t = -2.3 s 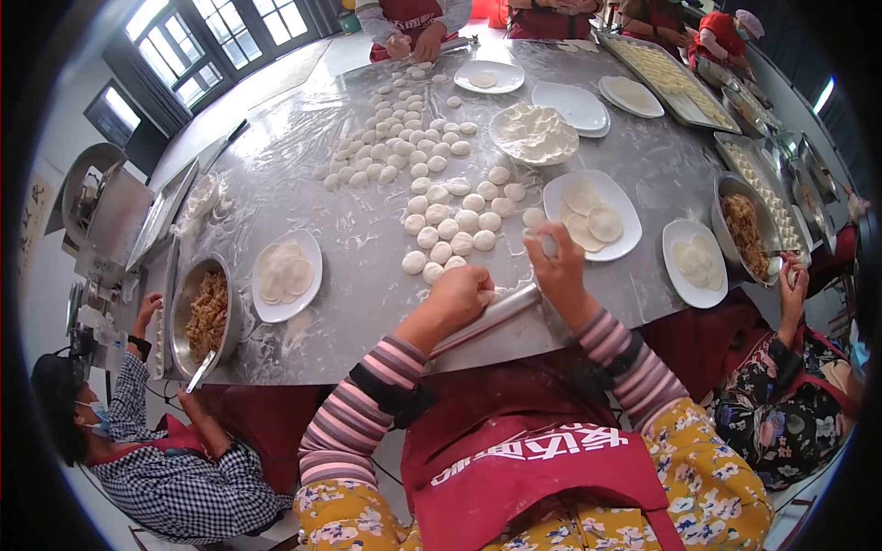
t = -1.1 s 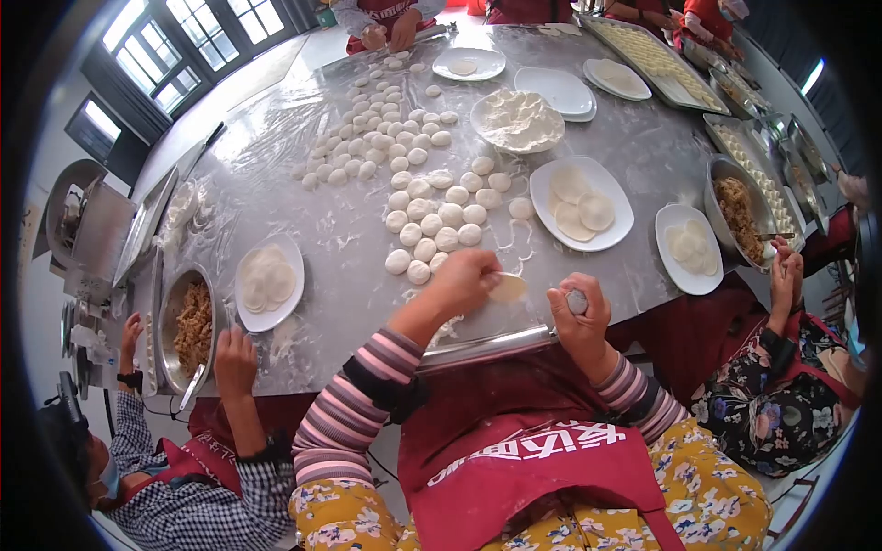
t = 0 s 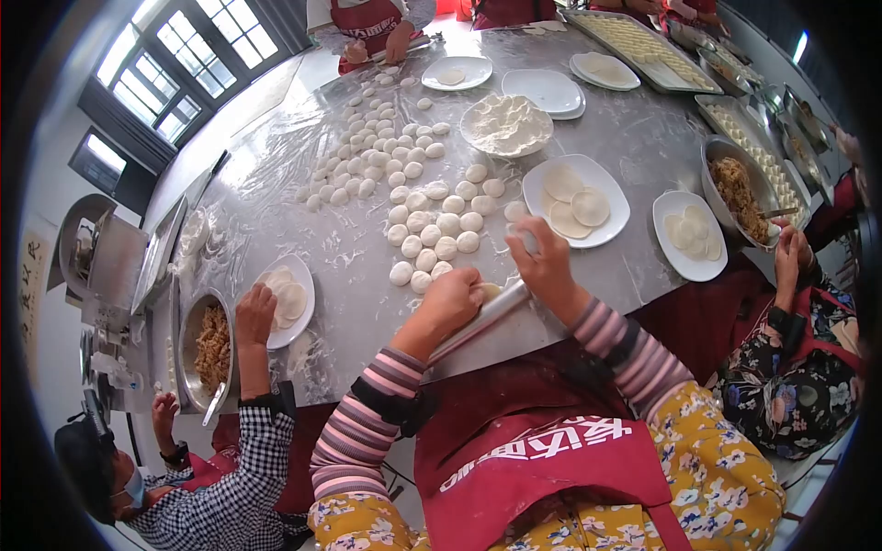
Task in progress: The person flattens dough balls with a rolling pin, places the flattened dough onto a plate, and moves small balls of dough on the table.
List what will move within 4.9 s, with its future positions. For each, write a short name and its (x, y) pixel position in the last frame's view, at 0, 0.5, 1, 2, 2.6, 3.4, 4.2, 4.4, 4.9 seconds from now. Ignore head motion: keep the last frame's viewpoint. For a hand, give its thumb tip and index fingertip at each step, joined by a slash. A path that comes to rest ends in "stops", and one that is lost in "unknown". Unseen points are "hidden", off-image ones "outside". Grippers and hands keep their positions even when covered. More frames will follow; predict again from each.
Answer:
metal rolling pin: (481, 318) (484, 316) (483, 314) (508, 339) (507, 341) hidden (489, 340) (482, 334) (488, 329)
flat dough wrapper: (489, 291) (492, 291) (490, 290) (582, 193) stops
white dough piece: (515, 211) (515, 211) (515, 211) (515, 211) (515, 211) (439, 335) (489, 302) (482, 297) hidden
left hand: (478, 286)/(474, 289) (480, 286)/(476, 286) (477, 288)/(473, 286) (529, 189)/(521, 190) (517, 237)/(503, 220) (436, 340)/(432, 332) (481, 302)/(480, 296) (469, 310)/(470, 309) (478, 305)/(473, 301)
right hand: (511, 237)/(520, 228) (509, 236)/(519, 226) (508, 236)/(518, 224) (543, 295)/(557, 280) (543, 289)/(557, 278) unknown

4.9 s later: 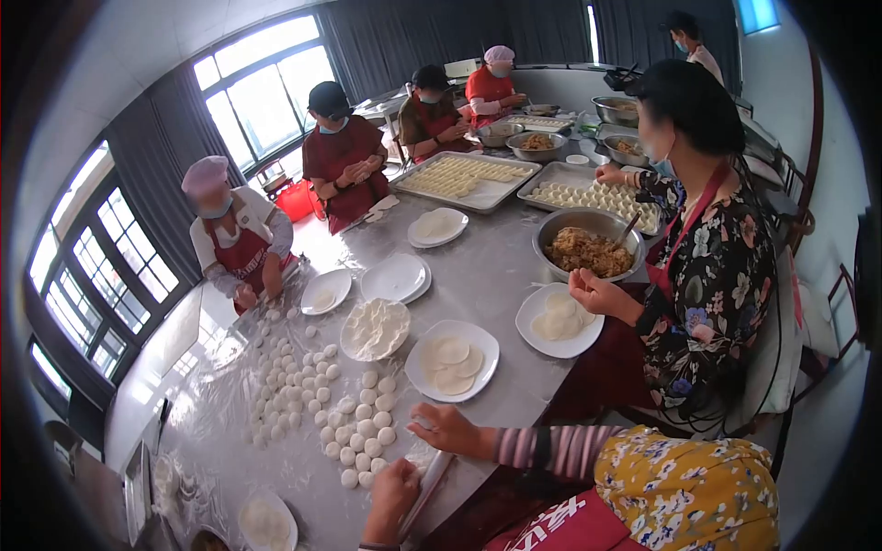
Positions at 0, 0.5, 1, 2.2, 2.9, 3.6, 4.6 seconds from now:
white dough piece: hidden hidden hidden (430, 472) (425, 456) (429, 474) (450, 355)
white dough piece: (378, 466) (378, 466) (378, 466) (378, 466) (378, 466) (378, 466) (378, 408)
left hand: (418, 473)/(413, 473) (412, 468)/(407, 468) (416, 461)/(412, 464) (414, 477)/(413, 478) (413, 459)/(409, 459) (416, 467)/(410, 469) (385, 430)/(385, 424)
right hand: (411, 428)/(414, 413) (400, 424)/(402, 409) (405, 421)/(405, 412) (443, 431)/(447, 419) (406, 412)/(408, 401) (436, 430)/(439, 416) (448, 437)/(453, 422)

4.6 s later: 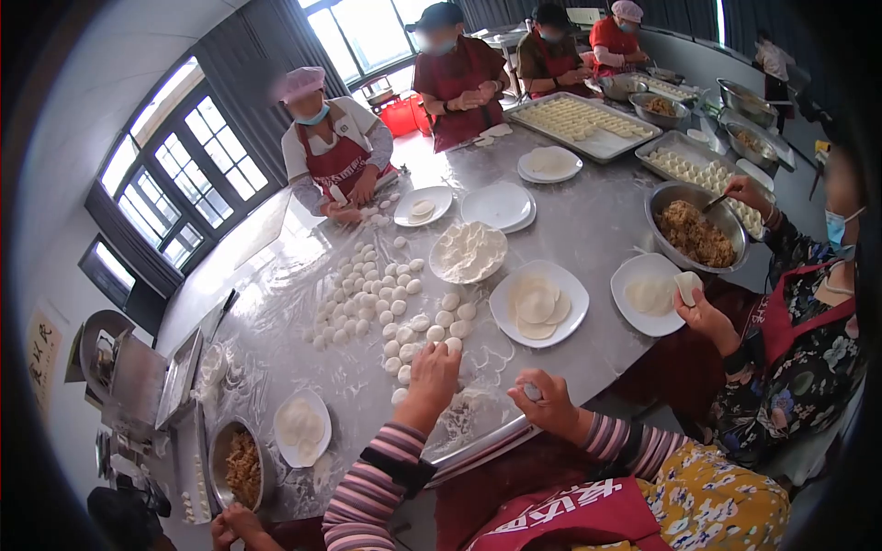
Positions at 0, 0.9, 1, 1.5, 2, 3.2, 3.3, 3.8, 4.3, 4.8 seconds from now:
metal rolling pin: (482, 445) (466, 429) (467, 442) (472, 446) (470, 445) (469, 420) (472, 432) stops
white dough piece: (452, 346) (473, 402) (475, 417) (481, 412) (479, 413) (483, 396) (487, 407) (487, 407) (487, 410) (475, 411)
left hand: (452, 365)/(453, 360) (465, 410)/(462, 407) (459, 413)/(455, 411) (467, 415)/(463, 409) (463, 412)/(458, 409) (470, 400)/(469, 399) (469, 405)/(467, 403) (469, 405)/(466, 403) (470, 403)/(466, 403) (463, 414)/(459, 415)
right hand: (511, 393)/(521, 380) (484, 360)/(492, 352) (498, 375)/(506, 368) (506, 382)/(514, 371) (500, 376)/(506, 366) (478, 355)/(484, 345) (492, 369)/(498, 360) (492, 368)/(499, 357) (497, 376)/(505, 365) (492, 368)/(500, 358)

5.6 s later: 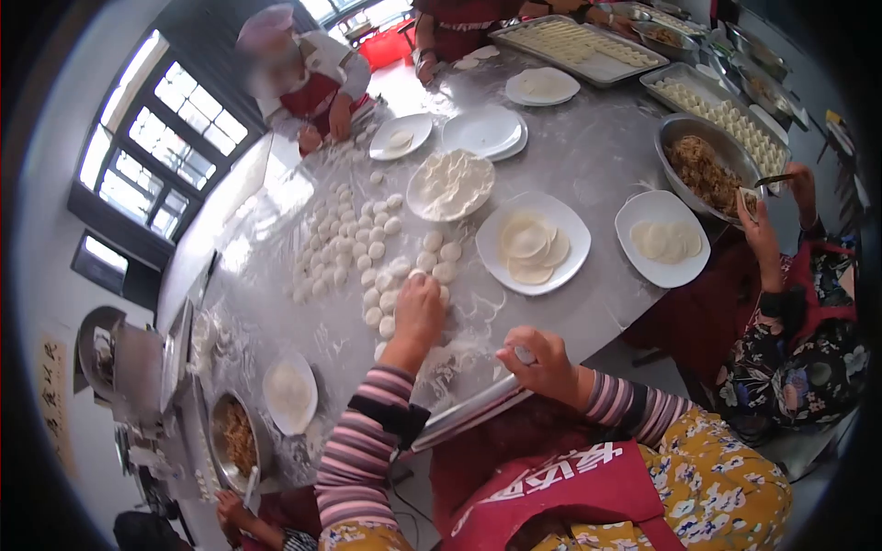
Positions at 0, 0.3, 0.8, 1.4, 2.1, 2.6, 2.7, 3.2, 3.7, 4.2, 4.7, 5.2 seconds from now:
metal rolling pin: (469, 409) (459, 415) (455, 404) (452, 389) (456, 407) (460, 417) (463, 415) (452, 388) (450, 384) (451, 385) (443, 386) (472, 407)
white dough piece: (440, 293) (462, 357) (461, 372) (464, 352) (468, 369) (468, 364) (476, 349) (466, 348) (469, 342) (471, 344) (458, 350) (477, 372)
left hand: (439, 295)/(433, 286) (457, 349)/(450, 345) (450, 370)/(447, 367) (455, 359)/(451, 358) (452, 367)/(447, 363) (450, 363)/(447, 364) (460, 349)/(456, 351) (457, 352)/(449, 355) (458, 348)/(453, 349) (458, 351)/(456, 354) (448, 355)/(445, 355) (465, 360)/(457, 356)
right hand: (500, 354)/(512, 342) (498, 358)/(508, 346) (481, 329)/(491, 320) (464, 309)/(470, 302) (485, 328)/(492, 320) (501, 347)/(509, 340) (502, 348)/(510, 341) (462, 306)/(467, 298) (456, 304)/(461, 295) (454, 303)/(460, 296) (446, 299)/(452, 292) (501, 352)/(511, 341)

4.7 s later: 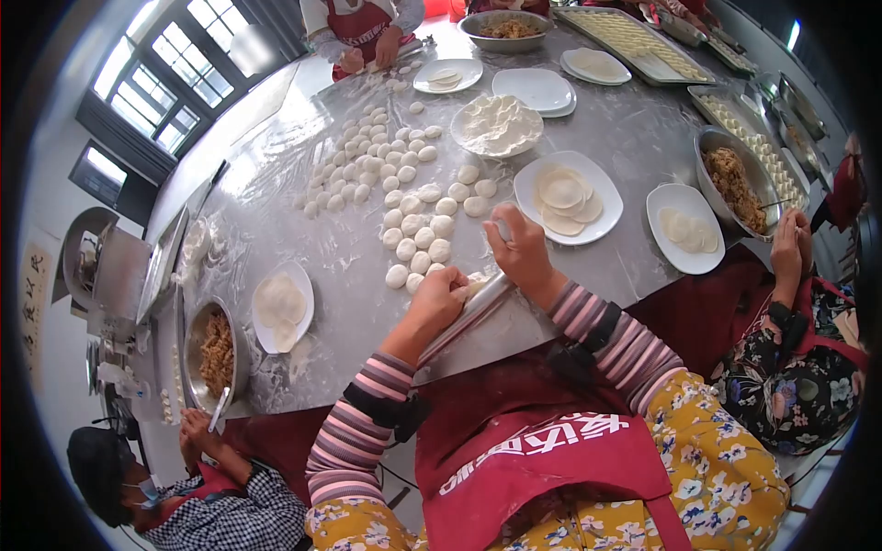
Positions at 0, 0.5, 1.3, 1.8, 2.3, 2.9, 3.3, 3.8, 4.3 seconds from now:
metal rolling pin: (466, 314) (499, 338) (499, 343) (484, 347) (478, 328) (473, 321) (476, 317) stops
white dough piece: (474, 288) (489, 314) (586, 188) stops
white dough piece: (475, 207) (475, 207) (487, 247) (480, 288) (484, 303) (482, 283) (486, 288) (483, 283) (480, 282)
left hand: (467, 288)/(463, 289) (484, 296)/(477, 290) (470, 248)/(475, 238) (478, 281)/(470, 272) (476, 302)/(470, 299) (475, 291)/(466, 289) stops
right hand: (487, 223)/(496, 217) (535, 287)/(549, 276) (537, 295)/(550, 287) (533, 285)/(546, 278) (514, 248)/(524, 241) (499, 235)/(508, 227) (502, 237)/(512, 228) (499, 231)/(508, 223) (491, 225)/(500, 219)

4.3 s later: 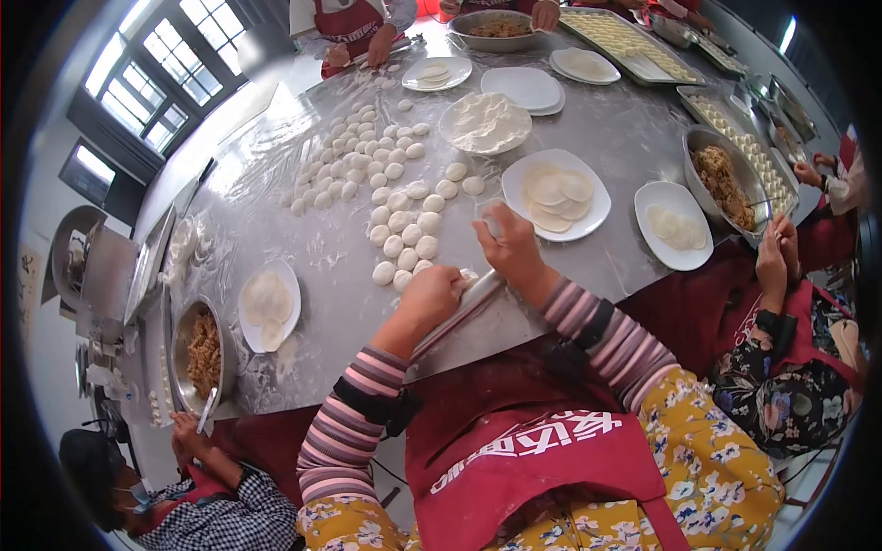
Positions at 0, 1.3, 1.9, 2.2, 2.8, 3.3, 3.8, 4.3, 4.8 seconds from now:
metal rolling pin: (459, 310) (465, 334) (454, 314) (477, 340) (482, 337) (460, 318) (459, 315) (461, 328) (463, 333)
white dough piece: (467, 280) (473, 302) (465, 302) (478, 304) (550, 189) stops
white dough piece: (473, 185) (473, 185) (473, 185) (473, 185) (478, 216) (465, 288) (468, 282) (470, 303) (471, 305)
left hand: (463, 289)/(460, 287) (460, 303)/(455, 299) (456, 288)/(453, 287) (467, 287)/(465, 285) (477, 230)/(484, 211) (464, 293)/(457, 292) (464, 290)/(458, 289) (461, 300)/(457, 296) (456, 298)/(452, 299)
right hand: (479, 222)/(488, 215) (510, 259)/(520, 251) (479, 226)/(488, 217) (520, 278)/(532, 272) (525, 287)/(539, 277) (491, 236)/(501, 229) (491, 234)/(499, 226) (506, 252)/(514, 244) (510, 260)/(519, 251)

